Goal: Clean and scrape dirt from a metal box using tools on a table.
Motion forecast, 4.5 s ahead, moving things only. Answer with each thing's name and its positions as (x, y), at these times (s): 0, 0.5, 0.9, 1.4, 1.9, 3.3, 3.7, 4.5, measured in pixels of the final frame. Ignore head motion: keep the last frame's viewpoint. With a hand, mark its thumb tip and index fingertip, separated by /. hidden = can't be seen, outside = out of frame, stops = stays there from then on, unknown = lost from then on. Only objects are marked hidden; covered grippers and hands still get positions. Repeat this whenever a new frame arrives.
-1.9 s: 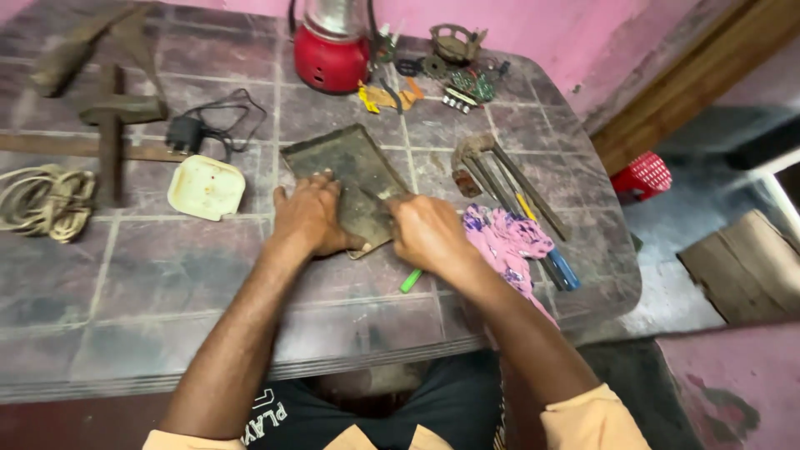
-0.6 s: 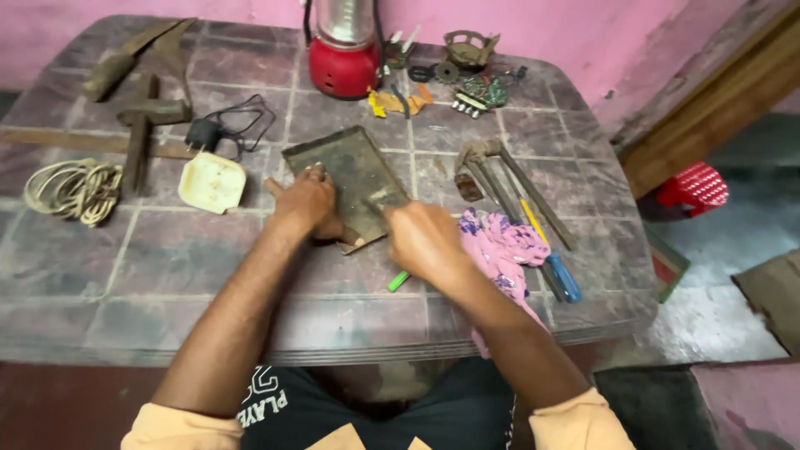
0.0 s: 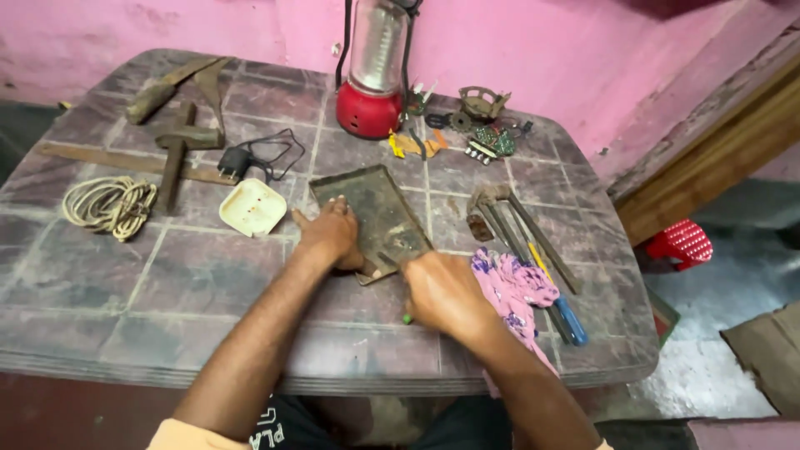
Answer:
thin metal file: (399, 266) (401, 242) (408, 253) (402, 268) (398, 259) (396, 256) (397, 254) (400, 240)
left hand: (370, 274)/(347, 206) (374, 281)/(349, 210) (375, 280)/(351, 211) (376, 281)/(349, 210) (378, 282)/(350, 211) (384, 289)/(352, 218) stops
right hand: (414, 294)/(414, 278) (416, 263)/(414, 254) (416, 270)/(413, 262) (415, 281)/(416, 276) (411, 278)/(408, 269) (408, 273)/(406, 263) (410, 275)/(409, 263) (417, 268)/(413, 254)

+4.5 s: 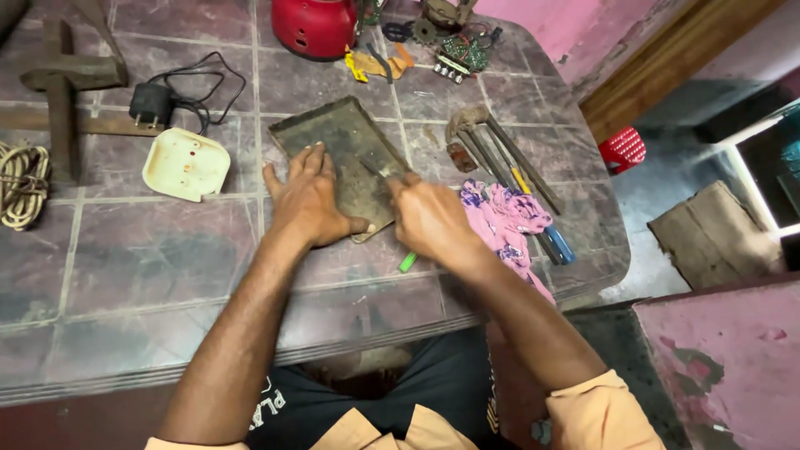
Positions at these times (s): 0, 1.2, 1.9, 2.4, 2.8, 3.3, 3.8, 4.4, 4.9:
rusty rectangular metal tray: (342, 165) (341, 166) (342, 164) (341, 161) (334, 160) (324, 150) (339, 188) (336, 184) (332, 183)
thin metal file: (384, 177) (430, 214) (405, 202) (403, 211) (395, 209) (395, 193) (414, 209) (409, 212) (394, 188)
left hand: (367, 233)/(323, 155) (360, 221)/(335, 164) (363, 219)/(333, 159) (363, 217)/(333, 160) (360, 215)/(329, 161) (361, 186)/(327, 154) (391, 233)/(375, 213) (376, 235)/(326, 163) (374, 232)/(323, 161)
right hand: (406, 208)/(399, 193) (444, 232)/(440, 217) (420, 222)/(412, 206) (417, 237)/(407, 221) (404, 236)/(396, 220) (409, 216)/(402, 206) (430, 225)/(427, 211) (420, 226)/(418, 216) (407, 206)/(402, 199)

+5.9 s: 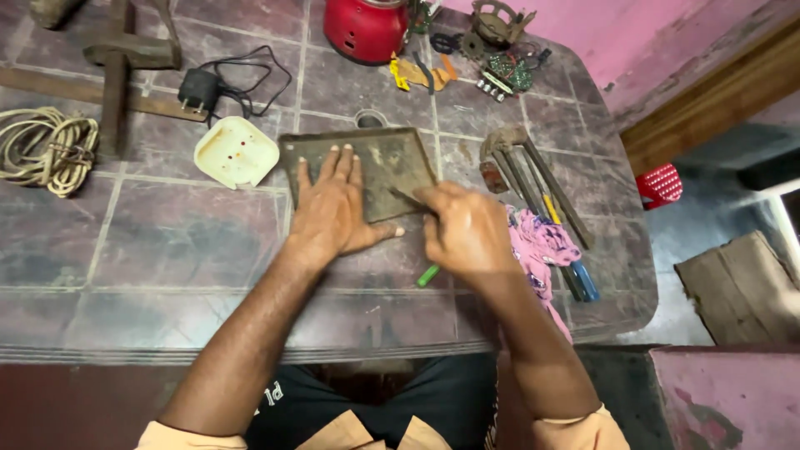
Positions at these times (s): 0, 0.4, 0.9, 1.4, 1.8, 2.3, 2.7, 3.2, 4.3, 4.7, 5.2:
thin metal file: (418, 204) (423, 224) (426, 226) (426, 220) (419, 220) (400, 196) (398, 183) (401, 205) (414, 220) (419, 209) (423, 201)
left hand: (398, 235)/(351, 155) (398, 220)/(337, 128) (361, 241)/(347, 123) (360, 240)/(350, 134) (360, 236)/(348, 131) (359, 241)/(348, 135) (362, 239)/(349, 131) (365, 238)/(346, 129) (369, 238)/(354, 131) (371, 236)/(353, 131) (367, 237)/(361, 127)
right hand: (430, 217)/(420, 194) (439, 248)/(432, 231) (445, 252)/(434, 230) (443, 245)/(431, 225) (440, 241)/(427, 227) (414, 222)/(406, 203) (410, 213)/(403, 193) (419, 229)/(406, 211) (428, 243)/(420, 222) (434, 235)/(425, 212) (433, 218)/(428, 203)

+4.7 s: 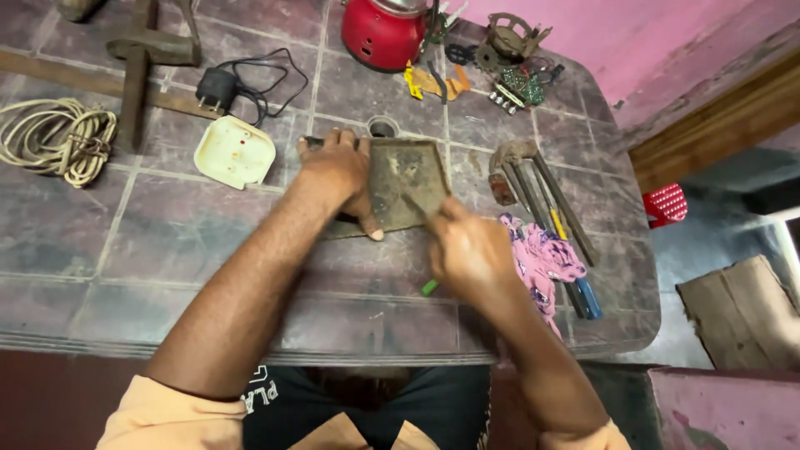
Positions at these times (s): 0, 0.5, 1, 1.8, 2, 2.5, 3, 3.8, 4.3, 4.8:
rusty rectangular metal tray: (378, 186) (373, 186) (368, 186) stops
thin metal file: (425, 216) (430, 208) (418, 177) (434, 211) (443, 228) (440, 221) (430, 201) (431, 202) (430, 181) (434, 182)
left hand: (375, 241)/(362, 133) (371, 242)/(370, 130) (374, 240)/(362, 133) (388, 243)/(383, 129) (390, 241)/(380, 128) (392, 242)/(379, 133) (390, 246)/(379, 133) stops
right hand: (439, 243)/(431, 220) (440, 226)/(434, 210) (426, 195)/(421, 183) (442, 239)/(437, 216) (459, 255)/(451, 232) (452, 245)/(445, 226) (437, 218)/(435, 208) (443, 225)/(441, 211) (436, 206)/(430, 190) (443, 205)/(436, 189)

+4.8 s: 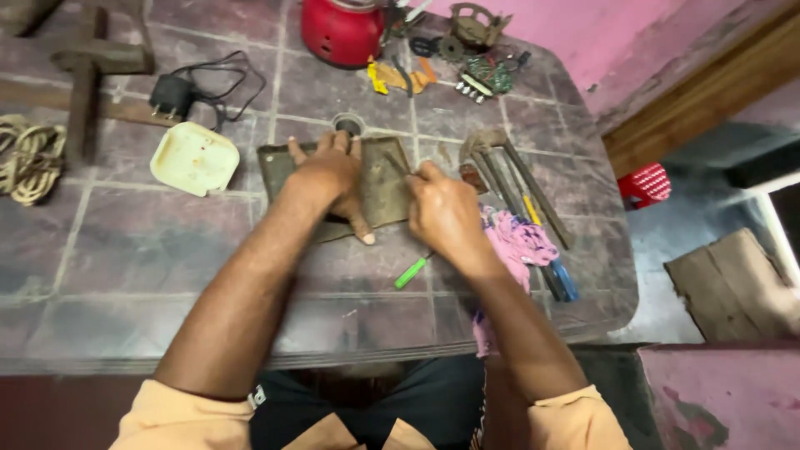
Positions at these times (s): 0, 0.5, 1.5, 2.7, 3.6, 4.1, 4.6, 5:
rusty rectangular metal tray: (339, 189) (343, 184) (340, 189) (342, 190) (352, 191) stops
thin metal file: (406, 176) (421, 218) (401, 189) (413, 183) (398, 223) (384, 205) (393, 214) (401, 217)
left hand: (365, 244)/(352, 134) (371, 240)/(352, 132) (369, 245)/(353, 135) (372, 248)/(360, 135) (347, 264)/(319, 157) (354, 252)/(321, 158) (355, 251)/(318, 162) (356, 258)/(320, 166)
right hand: (417, 198)/(409, 183) (441, 243)/(428, 223) (413, 207)/(409, 196) (425, 203)/(421, 189) (411, 238)/(407, 228) (400, 226)/(392, 212) (418, 238)/(401, 217) (423, 234)/(414, 221)

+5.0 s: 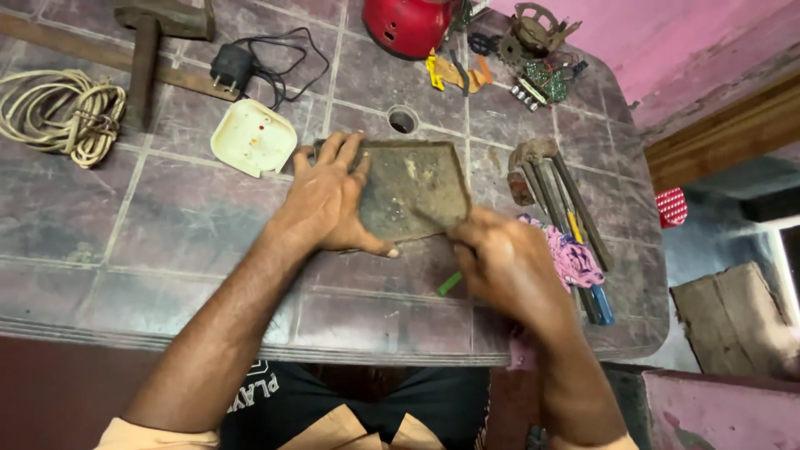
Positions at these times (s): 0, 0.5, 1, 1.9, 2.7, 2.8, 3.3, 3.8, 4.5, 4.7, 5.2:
rusty rectangular metal tray: (394, 193) (394, 191) (392, 192) (401, 207) (406, 206) stops
thin metal file: (441, 226) (443, 234) (447, 230) (431, 279) (423, 265) (410, 243) (415, 266) (411, 234) (407, 237) (400, 229) (385, 220)
left hand: (384, 259)/(359, 157) (382, 253)/(358, 157) (378, 254)/(360, 152) (357, 186)/(348, 128) (367, 164)/(357, 134) stops
right hand: (461, 247)/(453, 232) (466, 255)/(457, 236) (468, 253)/(464, 237) (453, 310)/(445, 294) (437, 281)/(427, 269) (425, 265)/(417, 253) (433, 277)/(423, 271) (428, 259)/(421, 240) (424, 261)/(414, 250) (414, 249)/(407, 232) (396, 245)/(392, 231)

